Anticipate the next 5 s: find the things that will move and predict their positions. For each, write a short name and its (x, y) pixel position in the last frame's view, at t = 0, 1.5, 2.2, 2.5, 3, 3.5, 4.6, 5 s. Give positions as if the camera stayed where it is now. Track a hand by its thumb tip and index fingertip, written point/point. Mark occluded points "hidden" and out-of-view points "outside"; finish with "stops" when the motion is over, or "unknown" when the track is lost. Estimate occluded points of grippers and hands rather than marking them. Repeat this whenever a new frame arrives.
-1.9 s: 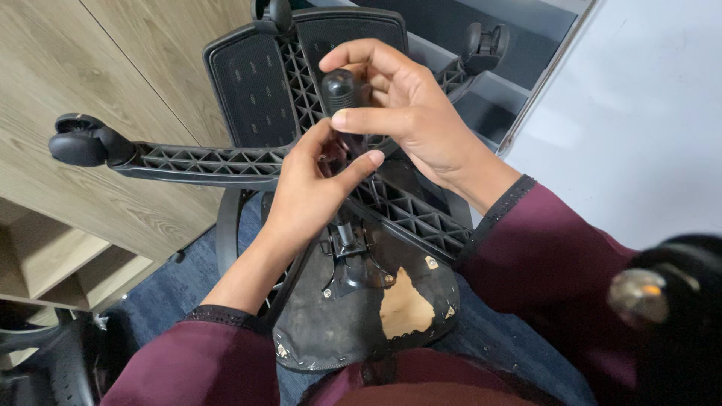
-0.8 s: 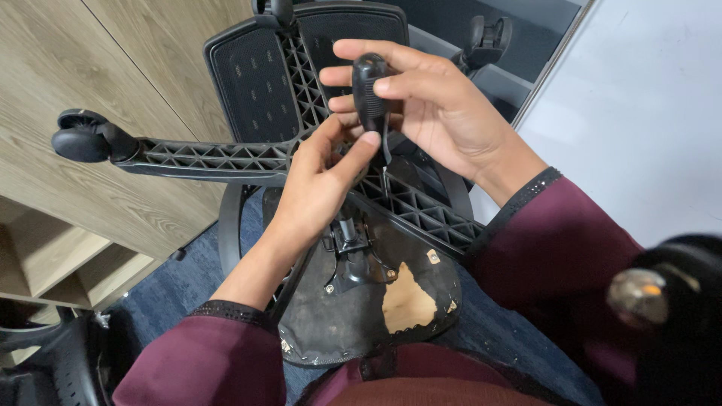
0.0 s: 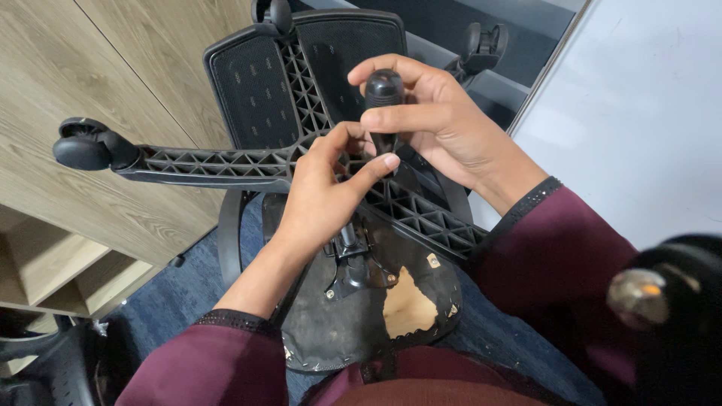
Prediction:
black-handled screwdriver: (384, 115) (399, 120) (364, 125) (372, 126) (369, 127) (371, 120) (381, 129) (377, 127)
left hand: (392, 162)/(373, 141) (388, 162)/(381, 136) (383, 163)/(375, 140) (384, 173)/(373, 138) (383, 172)/(374, 137) (381, 163)/(370, 126) (380, 166)/(366, 136) (387, 169)/(371, 123)
right hand: (371, 118)/(354, 82) (378, 116)/(385, 71) (376, 126)/(361, 74) (362, 139)/(363, 72) (363, 142)/(366, 74) (377, 135)/(371, 66) (364, 141)/(373, 73) (373, 125)/(358, 59)

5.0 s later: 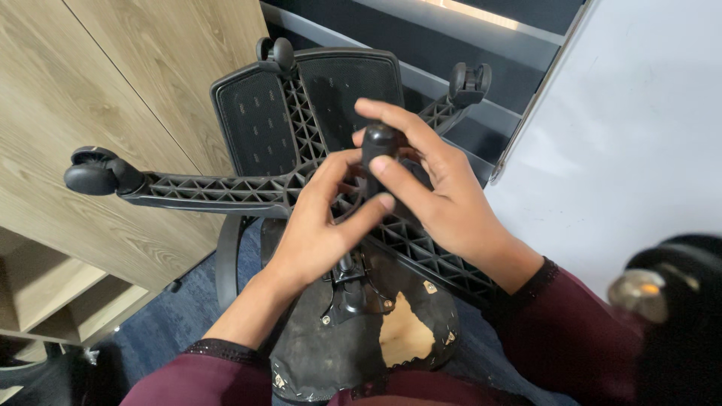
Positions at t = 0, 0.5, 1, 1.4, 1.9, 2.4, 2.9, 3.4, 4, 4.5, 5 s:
black-handled screwdriver: (378, 165) (367, 164) (372, 162) (370, 161) (361, 166) (382, 165) (377, 163) (386, 161) (366, 159) (372, 160) (365, 162)
left hand: (387, 203)/(373, 159) (383, 202)/(377, 162) (380, 196)/(376, 161) (377, 197)/(370, 162) (385, 200)/(366, 163) (391, 210)/(380, 161) (390, 212)/(380, 165) (382, 205)/(374, 158) (385, 203)/(371, 152) (381, 204)/(368, 146) (378, 199)/(369, 143)
right hand: (374, 164)/(362, 104) (385, 172)/(368, 126) (383, 169)/(364, 112) (366, 189)/(369, 114) (371, 180)/(368, 124) (368, 177)/(386, 117) (364, 180)/(367, 119) (374, 170)/(361, 110) (368, 172)/(368, 108) (370, 168)/(366, 114) (374, 167)/(360, 114)

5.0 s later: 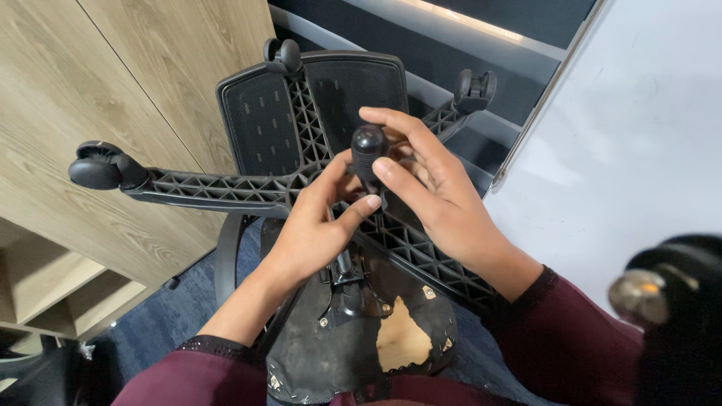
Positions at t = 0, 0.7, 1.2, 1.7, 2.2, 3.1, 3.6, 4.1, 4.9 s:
black-handled screwdriver: (370, 165) (381, 168) (384, 162) (376, 160) (369, 149) (444, 180) (441, 190) (454, 195) (440, 186)
left hand: (381, 201)/(374, 147) (389, 215)/(374, 149) (387, 210)/(374, 151) (377, 197)/(372, 153) (379, 192)/(376, 168) (443, 229)/(432, 209) (432, 235)/(456, 197) (443, 234)/(458, 223) (448, 246)/(450, 203)
right hand: (379, 169)/(366, 118) (363, 184)/(372, 124) (374, 174)/(368, 121) (384, 166)/(374, 106) (378, 154)/(375, 121) (461, 180)/(461, 147) (456, 200)/(455, 141) (471, 192)/(452, 155) (447, 200)/(440, 157)

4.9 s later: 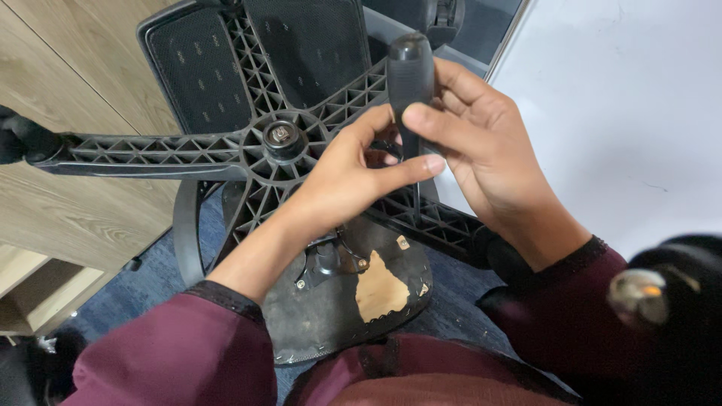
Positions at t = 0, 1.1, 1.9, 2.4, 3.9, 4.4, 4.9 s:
left hand: (426, 168)/(421, 125) (424, 162)/(422, 141) (427, 167)/(425, 153) (423, 158)/(420, 111) (426, 168)/(412, 153) (411, 163)/(418, 138) (410, 160)/(425, 144)
right hand: (423, 114)/(407, 70) (431, 95)/(415, 56) (401, 120)/(390, 76) (408, 118)/(397, 71) (408, 132)/(403, 79) (422, 126)/(412, 75) (442, 102)/(396, 85)

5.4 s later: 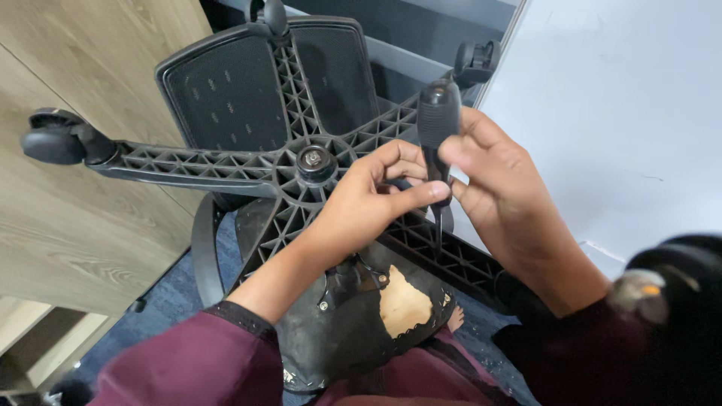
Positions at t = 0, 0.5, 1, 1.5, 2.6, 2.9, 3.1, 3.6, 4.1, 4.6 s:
left hand: (443, 192)/(433, 174) (441, 202)/(444, 171) (441, 193)/(448, 179) (430, 194)/(439, 173) (442, 209)/(429, 202) (430, 185)/(442, 167) (445, 216)/(443, 194) (438, 209)/(444, 187) (432, 203)/(442, 182) (428, 207)/(436, 171)
right hand: (454, 140)/(426, 115) (436, 172)/(420, 126) (473, 142)/(436, 115) (466, 147)/(430, 125) (442, 156)/(428, 120) (455, 152)/(446, 105) (433, 166)/(423, 122) (453, 155)/(430, 113) (460, 153)/(429, 113) (459, 149)/(424, 114)

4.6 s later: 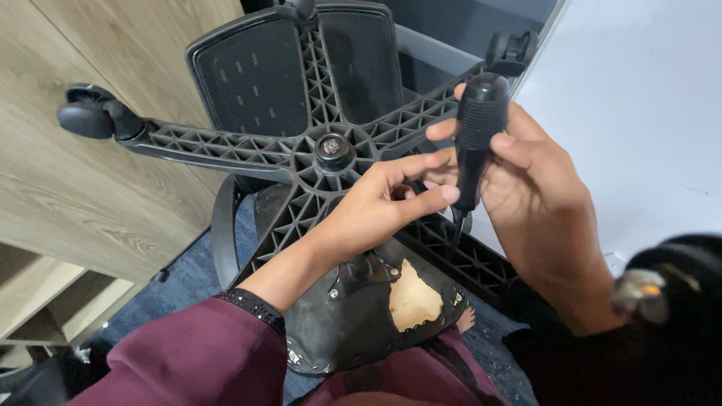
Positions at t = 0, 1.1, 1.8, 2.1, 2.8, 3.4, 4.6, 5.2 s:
left hand: (454, 200)/(464, 164) (456, 218)/(460, 191) (451, 199)/(461, 175) (459, 219)/(464, 186) (455, 222)/(458, 190) (458, 214)/(460, 182) (454, 214)/(459, 190) (457, 208)/(457, 199)
right hand: (494, 142)/(460, 102) (460, 162)/(456, 119) (486, 142)/(466, 117) (475, 145)/(461, 107) (464, 158)/(462, 108) (457, 171)/(448, 121) (454, 166)/(448, 112) (458, 163)/(451, 111)

